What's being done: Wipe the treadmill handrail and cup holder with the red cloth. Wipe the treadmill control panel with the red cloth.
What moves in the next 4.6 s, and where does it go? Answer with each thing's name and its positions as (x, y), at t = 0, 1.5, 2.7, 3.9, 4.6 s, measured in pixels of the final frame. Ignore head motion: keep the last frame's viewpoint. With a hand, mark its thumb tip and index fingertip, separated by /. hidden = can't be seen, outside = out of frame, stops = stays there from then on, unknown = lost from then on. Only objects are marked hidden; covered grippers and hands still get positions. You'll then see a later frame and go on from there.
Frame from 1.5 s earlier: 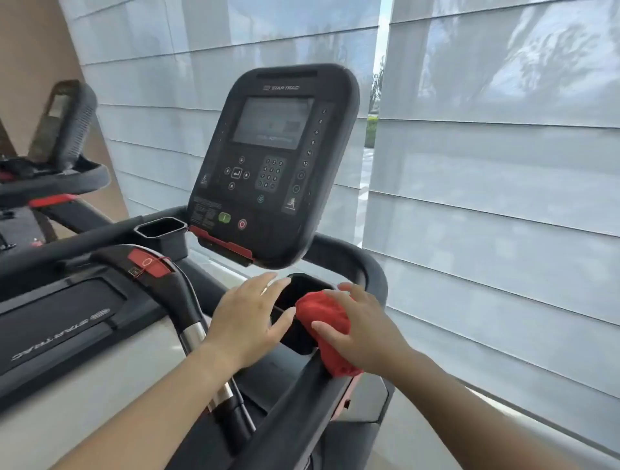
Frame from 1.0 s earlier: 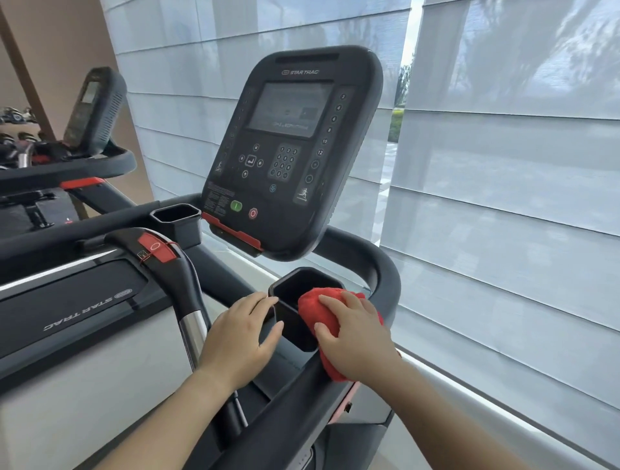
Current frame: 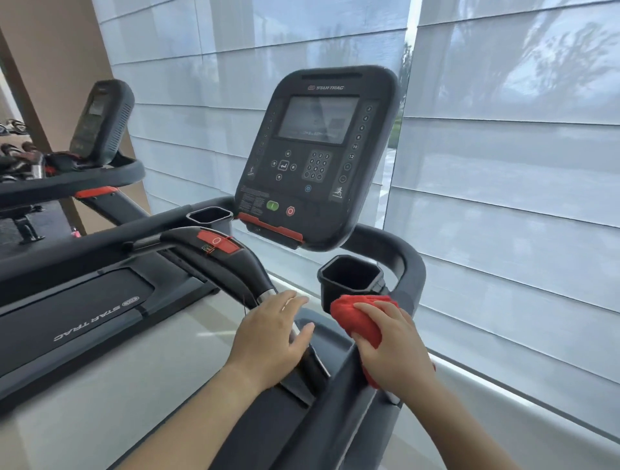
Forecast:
red cloth: (362, 326) hidden outside (244, 155) (279, 89)

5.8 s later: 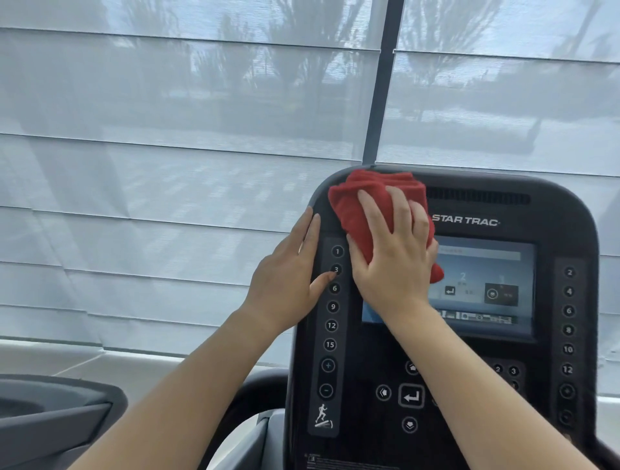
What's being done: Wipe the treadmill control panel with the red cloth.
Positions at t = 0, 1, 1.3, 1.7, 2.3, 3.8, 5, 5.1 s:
red cloth: (380, 215) (429, 234) (441, 231) (443, 231) (484, 202) (563, 235) (549, 272) (515, 287)
left hand: (335, 267)/(315, 207) (354, 258)/(346, 200) (376, 229)/(374, 188) (371, 230)/(373, 192) (396, 200)/(395, 162) (484, 219)/(481, 173) (453, 255)/(443, 215) (420, 291)/(408, 250)
right hand: (351, 236)/(363, 194) (399, 246)/(421, 207) (407, 249)/(430, 208) (412, 247)/(433, 207) (449, 211)/(475, 169) (528, 244)/(553, 204) (511, 283)/(533, 241) (481, 304)/(493, 261)

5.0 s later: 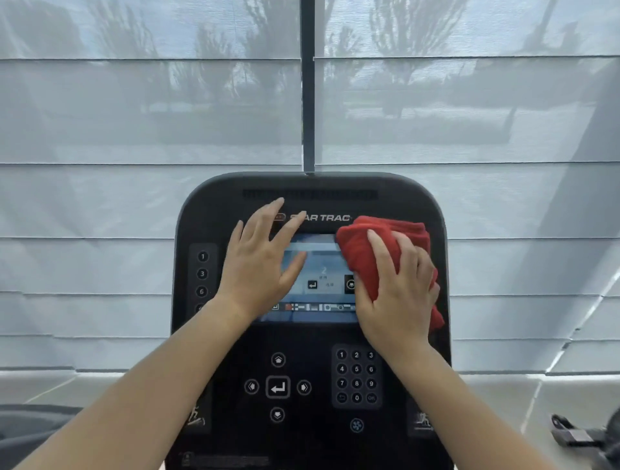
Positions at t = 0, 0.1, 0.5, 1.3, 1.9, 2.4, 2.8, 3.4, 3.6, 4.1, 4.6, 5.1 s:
red cloth: (386, 261) (358, 277) (295, 310) (260, 335) (233, 292) (217, 323) (206, 344) (209, 377) (195, 350) (187, 353) (181, 401) (248, 377)
left hand: (302, 252)/(298, 214) (275, 288)/(270, 250) (220, 339)/(215, 295) (202, 354)/(202, 308) (194, 356)/(181, 301) (179, 387)/(161, 333) (179, 410)/(164, 361) (172, 423)/(161, 370) (149, 468)/(162, 414) outside stops
right hand: (356, 274)/(372, 233) (331, 295)/(340, 255) (273, 334)/(273, 290) (237, 352)/(248, 310) (213, 307)/(225, 272) (190, 339)/(209, 300) (186, 367)/(188, 327) (186, 402)/(189, 361) (171, 369)/(177, 329) (163, 373)/(168, 332) (157, 425)/(155, 383) (225, 394)/(236, 356)

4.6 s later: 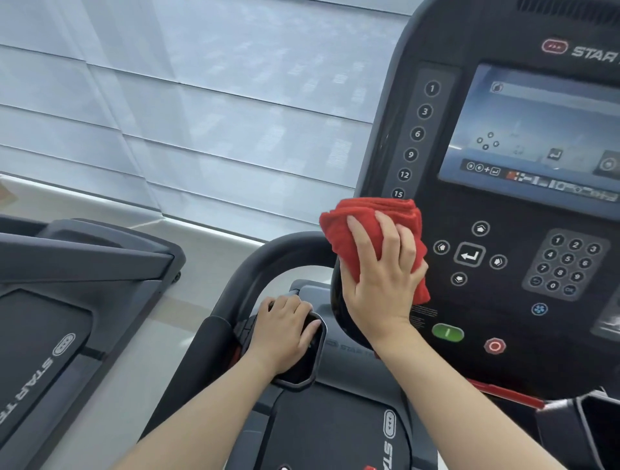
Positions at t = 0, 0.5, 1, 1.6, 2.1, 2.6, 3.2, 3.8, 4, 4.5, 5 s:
red cloth: (374, 240) (456, 234) (462, 246) (523, 280) (582, 283) outside outside outside outside outside outside
left hand: (316, 319)/(307, 318) (314, 319)/(307, 319) (354, 253)/(343, 221) (409, 289)/(422, 246) (482, 286)/(482, 235) (544, 289)/(554, 230) (615, 220)/outside outside outside outside outside
right hand: (344, 256)/(352, 218) (422, 246)/(448, 211) (425, 256)/(454, 222) (483, 284)/(517, 254) (541, 289)/(570, 254) (606, 274)/outside outside outside outside outside outside

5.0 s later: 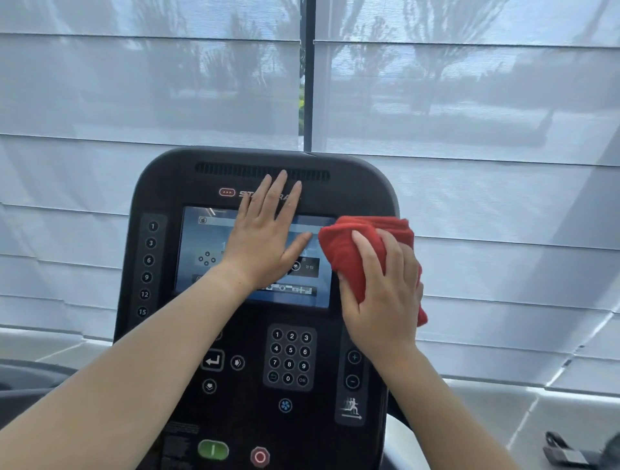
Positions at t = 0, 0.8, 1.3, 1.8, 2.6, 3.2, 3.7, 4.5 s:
red cloth: (369, 259) (362, 376) (333, 456) (288, 447) (151, 423) (152, 433) (143, 432) (255, 456)
left hand: (309, 230)/(295, 181) (288, 415)/(286, 355) outside/(259, 428) outside/(176, 447) outside/(93, 460) outside/(97, 452) outside/(94, 453) outside
right hand: (342, 270)/(357, 231) (335, 390)/(346, 351) outside/(312, 432) (265, 460)/(279, 420) (131, 451)/(127, 411) (137, 463)/(131, 420) (126, 462)/(115, 422) outside/(235, 437)

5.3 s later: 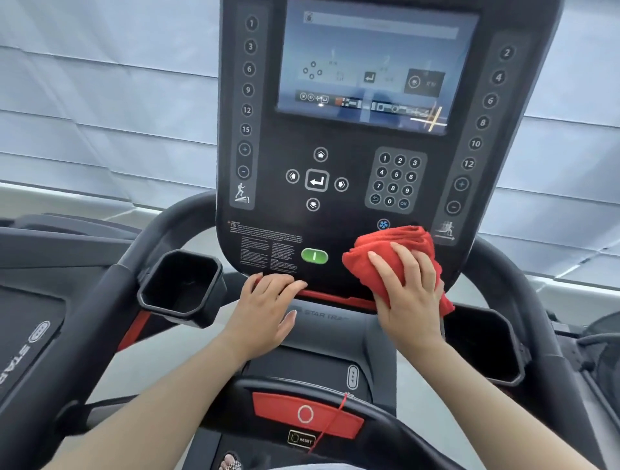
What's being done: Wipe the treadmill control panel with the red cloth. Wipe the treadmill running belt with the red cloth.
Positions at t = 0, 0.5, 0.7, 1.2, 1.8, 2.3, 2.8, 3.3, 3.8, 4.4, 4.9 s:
red cloth: (396, 265) (410, 271) (414, 263) (403, 258) (416, 301) outside outside outside hidden hidden hidden
left hand: (294, 312)/(299, 285) (313, 280)/(314, 245) (320, 281)/(322, 245) (326, 286)/(324, 251) (322, 320)/(320, 270) outside/(214, 418) outside outside unknown
right hand: (378, 285)/(373, 252) (399, 299)/(384, 268) (398, 283)/(394, 251) (385, 280)/(383, 246) (396, 311)/(408, 270) outside/(319, 451) outside outside unknown

